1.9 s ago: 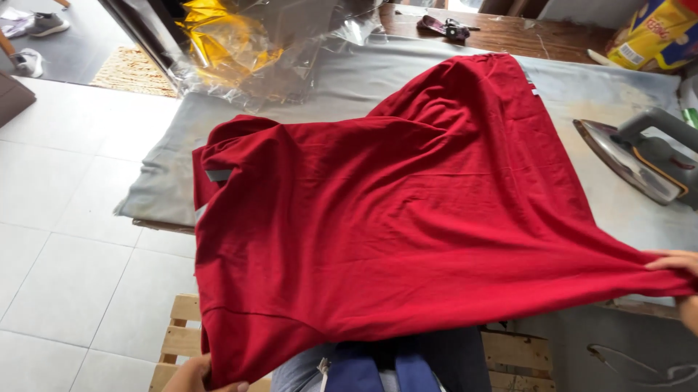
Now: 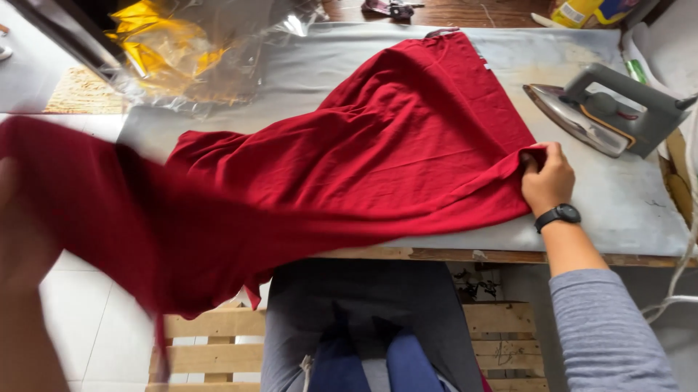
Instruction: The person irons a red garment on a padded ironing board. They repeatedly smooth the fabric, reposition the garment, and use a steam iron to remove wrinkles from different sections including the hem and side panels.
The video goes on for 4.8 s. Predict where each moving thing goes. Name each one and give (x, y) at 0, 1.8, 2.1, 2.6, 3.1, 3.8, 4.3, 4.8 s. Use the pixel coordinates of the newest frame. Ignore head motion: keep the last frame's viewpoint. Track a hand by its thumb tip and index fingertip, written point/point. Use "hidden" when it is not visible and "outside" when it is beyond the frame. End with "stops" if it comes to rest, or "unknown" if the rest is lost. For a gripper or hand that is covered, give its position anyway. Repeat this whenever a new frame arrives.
red long-sleeved shirt with grey and white trim: (338, 185) (286, 118) (313, 92) (357, 50) (352, 111) (358, 185) (362, 182) (363, 183)

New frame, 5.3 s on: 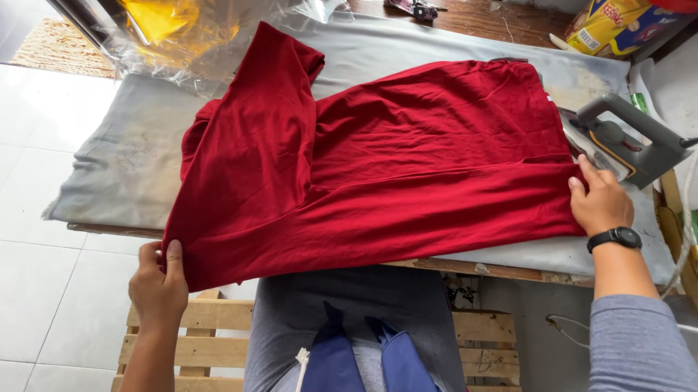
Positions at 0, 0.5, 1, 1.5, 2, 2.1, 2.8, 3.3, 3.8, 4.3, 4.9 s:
red long-sleeved shirt with grey and white trim: (365, 177) (368, 175) (365, 175) (371, 167) (377, 168) (377, 169) (374, 165) (374, 165) (374, 165) (386, 173) (390, 166)
left hand: (171, 245)/(170, 252) (317, 201)/(324, 181) (326, 189)/(313, 189) (370, 221)/(378, 203) (370, 228)/(371, 190) (371, 228)/(371, 191) (379, 219)/(387, 200) (374, 236)/(369, 190) (354, 210)/(351, 175) (242, 85)/(223, 78) (383, 220)/(382, 212)
right hand: (575, 180)/(581, 157) (521, 176)/(525, 172) (529, 158)/(527, 162) (418, 237)/(418, 198) (571, 181)/(579, 169) (572, 174)/(566, 161) (457, 205)/(449, 182) (521, 189)/(543, 161) (461, 197)/(484, 161) (416, 213)/(428, 175) (417, 212)/(433, 187)

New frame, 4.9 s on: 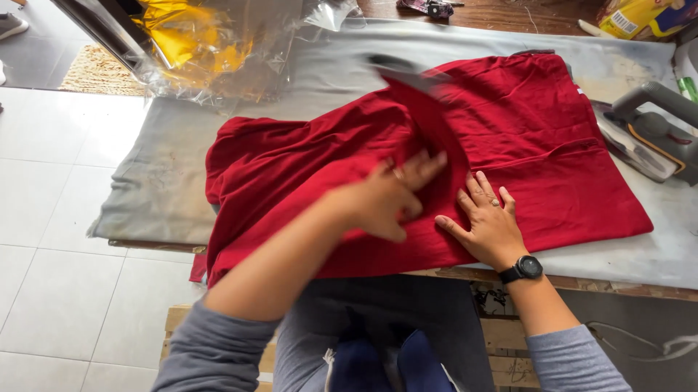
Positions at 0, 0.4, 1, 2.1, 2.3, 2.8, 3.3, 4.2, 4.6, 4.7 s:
left hand: (402, 233)/(401, 224) (370, 252)/(387, 250) (220, 287)/(265, 264) (213, 299)/(250, 269) (220, 288)/(239, 262) (195, 302)/(216, 287) (200, 303)/(213, 297) (200, 301)/(212, 293) (202, 293)/(215, 284) (197, 299)/(215, 291)
right hand: (439, 220)/(455, 193) (508, 221)/(511, 201) (572, 191)/(593, 183) (559, 199)/(560, 173) (394, 177)/(386, 173) (329, 178)/(338, 177) (345, 169)/(335, 153) (502, 175)/(519, 154) (567, 161)/(580, 165) (582, 158)/(593, 159)

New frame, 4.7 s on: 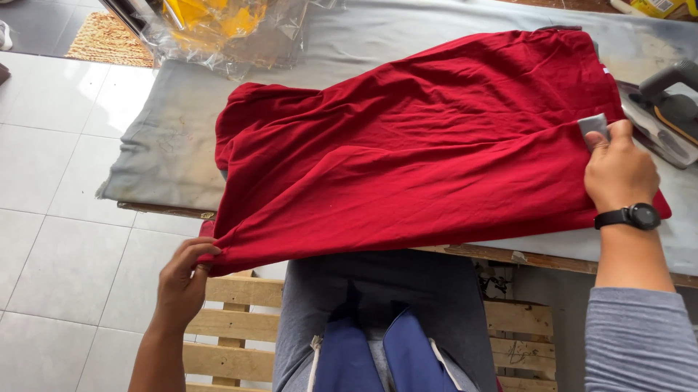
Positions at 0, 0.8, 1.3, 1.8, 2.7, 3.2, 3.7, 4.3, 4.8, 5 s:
left hand: (202, 261)/(220, 254) (207, 265)/(227, 257) (204, 269)/(228, 258) (277, 218)/(266, 208) (355, 145)/(354, 148) (370, 162)/(387, 148) (415, 232)/(419, 166) (406, 240)/(418, 174) (225, 129)/(196, 116) (245, 124)/(224, 128)
right hand: (601, 138)/(611, 140) (590, 149)/(594, 152) (601, 150)/(596, 146) (580, 154)/(587, 155) (594, 142)/(597, 145) (583, 151)/(568, 139) (581, 166)/(577, 136) (529, 172)/(542, 139) (453, 191)/(465, 144) (421, 223)/(430, 170)

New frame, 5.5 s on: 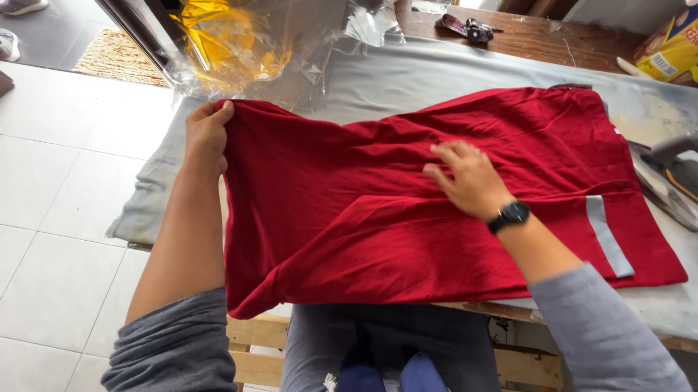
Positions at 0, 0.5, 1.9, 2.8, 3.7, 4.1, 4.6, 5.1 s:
red long-sleeved shirt with grey and white trim: (431, 207) (426, 207) (448, 228) (440, 231) (445, 230) (443, 225) (429, 219) (422, 230)
left hand: (231, 103)/(233, 103) (231, 118)/(230, 97) (303, 218)/(328, 204) (279, 112)/(285, 120) outside (268, 278)/(243, 275) (221, 177)/(223, 167) (221, 188)/(217, 174)
right hand: (428, 169)/(428, 150) (466, 114)/(459, 109) (377, 245)/(383, 206) (378, 244)/(380, 210) (385, 242)/(399, 209) (390, 232)/(385, 219) (395, 258)/(393, 248) (618, 221)/(610, 222)

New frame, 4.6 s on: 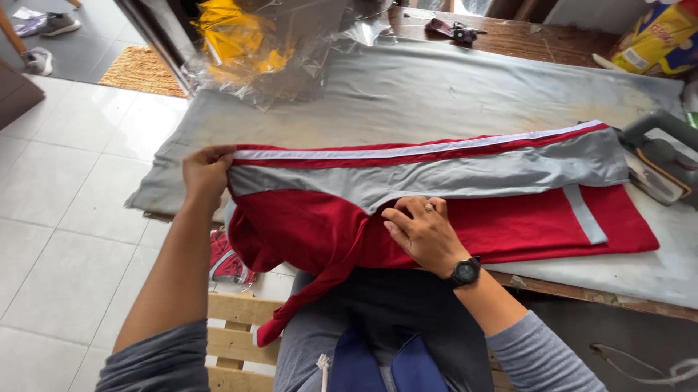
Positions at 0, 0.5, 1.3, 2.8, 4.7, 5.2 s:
red long-sleeved shirt with grey and white trim: (420, 196) (412, 206) (411, 207) (413, 210) (409, 192) (414, 180)
grey iron: (660, 156) (660, 156) (691, 139) (682, 148) hidden hidden
left hand: (231, 156)/(233, 148) (231, 165)/(227, 153) (232, 167)/(234, 160) (242, 185)/(246, 168) (244, 117)/(235, 114) (263, 123)/(273, 101)
right hand: (387, 224)/(384, 215) (598, 195)/(591, 197) (614, 125)/(617, 119) (593, 147)/(607, 136) unknown

